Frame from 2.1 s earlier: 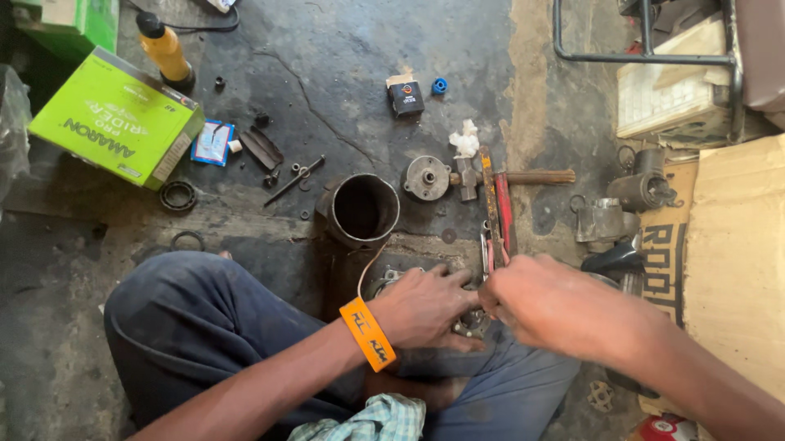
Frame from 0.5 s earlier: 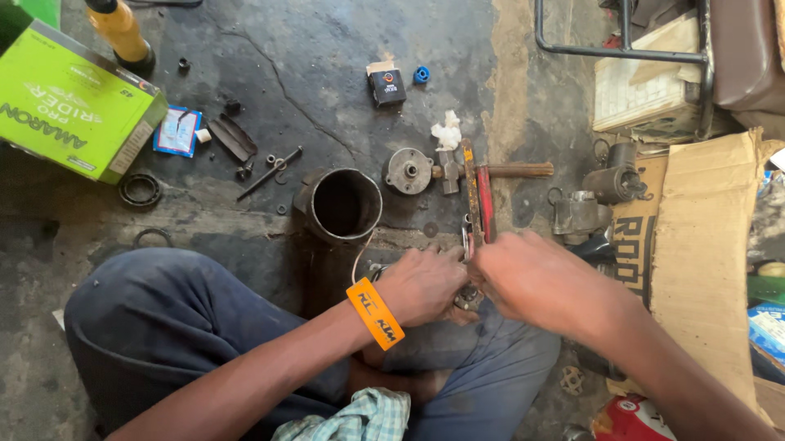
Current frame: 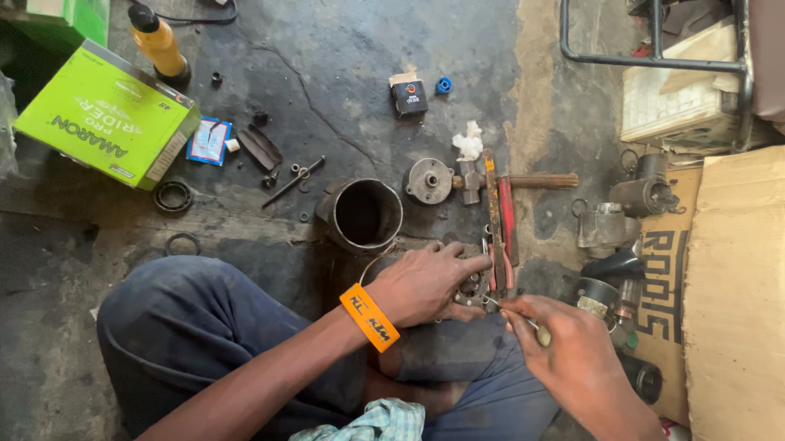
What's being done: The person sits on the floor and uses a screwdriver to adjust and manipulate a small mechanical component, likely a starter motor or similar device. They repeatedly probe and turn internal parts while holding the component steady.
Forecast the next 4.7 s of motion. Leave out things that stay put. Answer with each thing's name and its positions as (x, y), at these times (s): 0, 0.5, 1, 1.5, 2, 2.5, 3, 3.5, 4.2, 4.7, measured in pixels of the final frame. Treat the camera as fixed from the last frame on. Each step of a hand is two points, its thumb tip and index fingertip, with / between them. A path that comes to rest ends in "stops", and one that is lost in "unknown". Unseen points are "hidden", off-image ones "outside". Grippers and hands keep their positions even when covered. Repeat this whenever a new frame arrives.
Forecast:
starter motor assembly with brush plate: (451, 284) (451, 299) (447, 308) (431, 325) (430, 319) (434, 293) (451, 286) (431, 311) (432, 351) (441, 336)
screwdriver with pale handle: (522, 320) (536, 339) (527, 345) (519, 372) (510, 331) (475, 333) (495, 311) (473, 320) (486, 376) (514, 343)
left hand: (481, 324)/(493, 257) (488, 342)/(495, 276) (480, 357)/(491, 291) (470, 381)/(481, 315) (468, 371)/(480, 305) (446, 335)/(463, 272) (465, 319)/(474, 259) (446, 359)/(450, 295) (422, 404)/(456, 311) (423, 379)/(430, 315)
right hand: (509, 322)/(507, 305) (525, 344)/(518, 319) (515, 353)/(503, 327) (508, 385)/(495, 365) (497, 346)/(491, 339) (465, 340)/(461, 325) (487, 315)/(479, 303) (440, 332)/(458, 286) (445, 419)/(470, 354) (461, 400)/(485, 318)

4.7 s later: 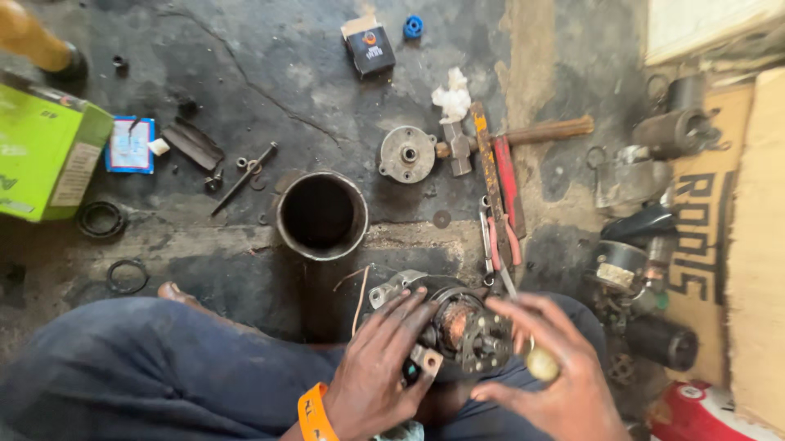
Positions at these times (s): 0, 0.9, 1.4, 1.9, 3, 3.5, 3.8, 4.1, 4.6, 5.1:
starter motor assembly with brush plate: (444, 325) (455, 313) (457, 290) (459, 295) (448, 266) (460, 284) (459, 281) (459, 277) (454, 282) (453, 286)
screwdriver with pale handle: (525, 326) (513, 310) (512, 295) (545, 303) (526, 303) (574, 316) (562, 310) (564, 299) (569, 301) (553, 328)
left hand: (428, 371)/(429, 304) (447, 346)/(441, 285) (485, 347)/(470, 265) (494, 342)/(459, 273) (493, 327)/(471, 255) (503, 329)/(498, 271) (507, 332)/(499, 270) (507, 332)/(500, 270) (507, 340)/(496, 268) (503, 339)/(490, 270)
right hand: (471, 392)/(491, 301) (468, 353)/(492, 284) (463, 316)/(503, 242) (519, 313)/(517, 261) (499, 293)/(498, 259) (557, 326)/(546, 307) (544, 319)/(531, 300) (556, 308)/(542, 289) (553, 311)/(545, 288) (540, 327)/(533, 308)

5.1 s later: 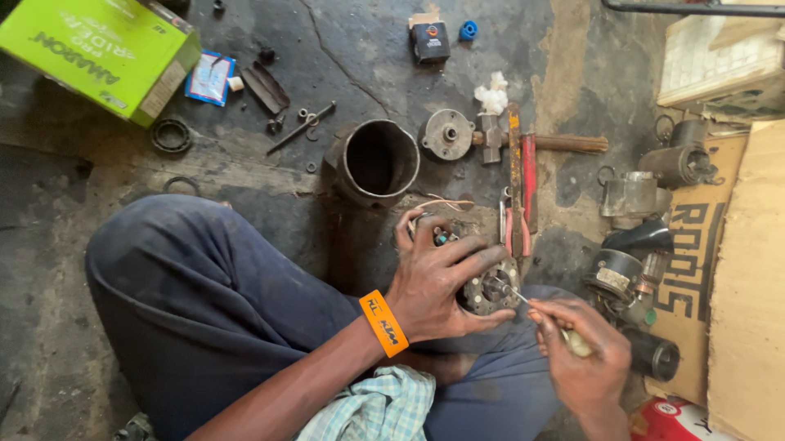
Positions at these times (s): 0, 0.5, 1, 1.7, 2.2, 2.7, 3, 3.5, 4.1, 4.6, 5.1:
screwdriver with pale handle: (551, 321) (537, 324) (538, 322) (563, 314) (556, 314) (571, 316) (563, 317) (558, 310) (570, 314) (552, 308) (563, 335)
right hand: (539, 320)/(535, 300) (530, 317)/(527, 301) (532, 317)/(527, 300) (551, 317)/(544, 294) (545, 313)/(541, 292) (555, 311)/(554, 293) (555, 316)/(552, 297) (541, 313)/(545, 297) (550, 316)/(552, 299) (541, 310)/(552, 298) (544, 335)/(552, 321)

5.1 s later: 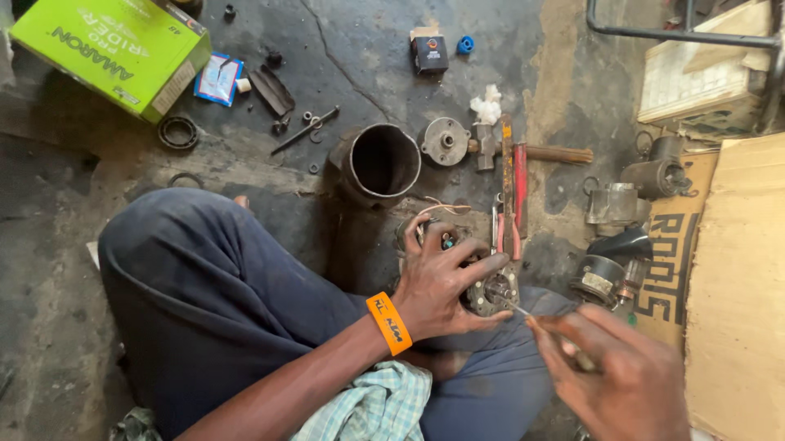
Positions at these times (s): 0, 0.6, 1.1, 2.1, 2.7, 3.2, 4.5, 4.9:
starter motor assembly with brush plate: (470, 268) (465, 266) (466, 268) (470, 270) (469, 270) (477, 265) (456, 261) (456, 264)
screwdriver with pale handle: (552, 334) (527, 326) (572, 345) (526, 291) hidden hidden (525, 298) (524, 294)
left hand: (504, 320)/(504, 260) (497, 320)/(500, 260) (497, 320)/(500, 261) (503, 321)/(502, 264) (483, 319)/(497, 266) (483, 311)/(513, 259) (487, 315)/(492, 253) (486, 317)/(495, 257)
right hand: (534, 334)/(541, 321) (526, 338)/(527, 322) (558, 349)/(560, 335) (532, 313)/(533, 297) (517, 278)/(508, 260) (532, 294)/(530, 273) (514, 304)/(514, 293) (506, 295)/(511, 289)

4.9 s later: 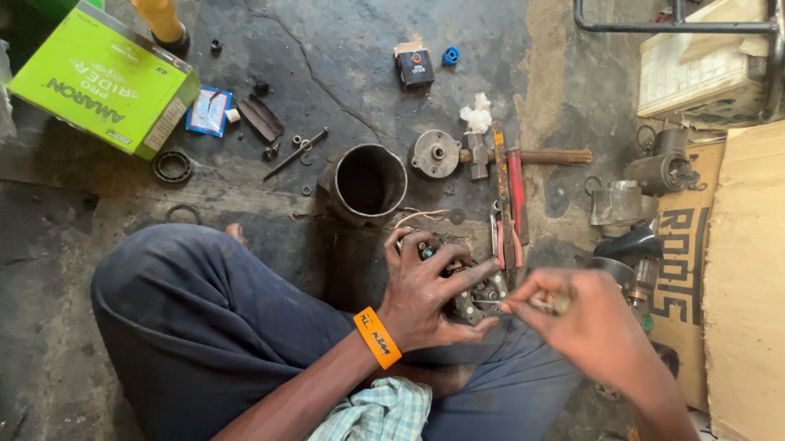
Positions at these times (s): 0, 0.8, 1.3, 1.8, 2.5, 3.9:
starter motor assembly with brush plate: (456, 276) (453, 269) (451, 269) (445, 261) stops
screwdriver with pale handle: (527, 303) (535, 304) (527, 294) (518, 295) (515, 290) (516, 316)
left hand: (490, 328)/(495, 266) (490, 318)/(494, 259) (486, 314)/(490, 254) (478, 306)/(484, 246) (483, 310)/(485, 253) (481, 316)/(481, 254)
right hand: (509, 305)/(514, 297) (520, 308)/(521, 302) (515, 300)/(513, 299) (505, 299)/(508, 294) (504, 296)/(505, 284) (505, 313)/(509, 305)

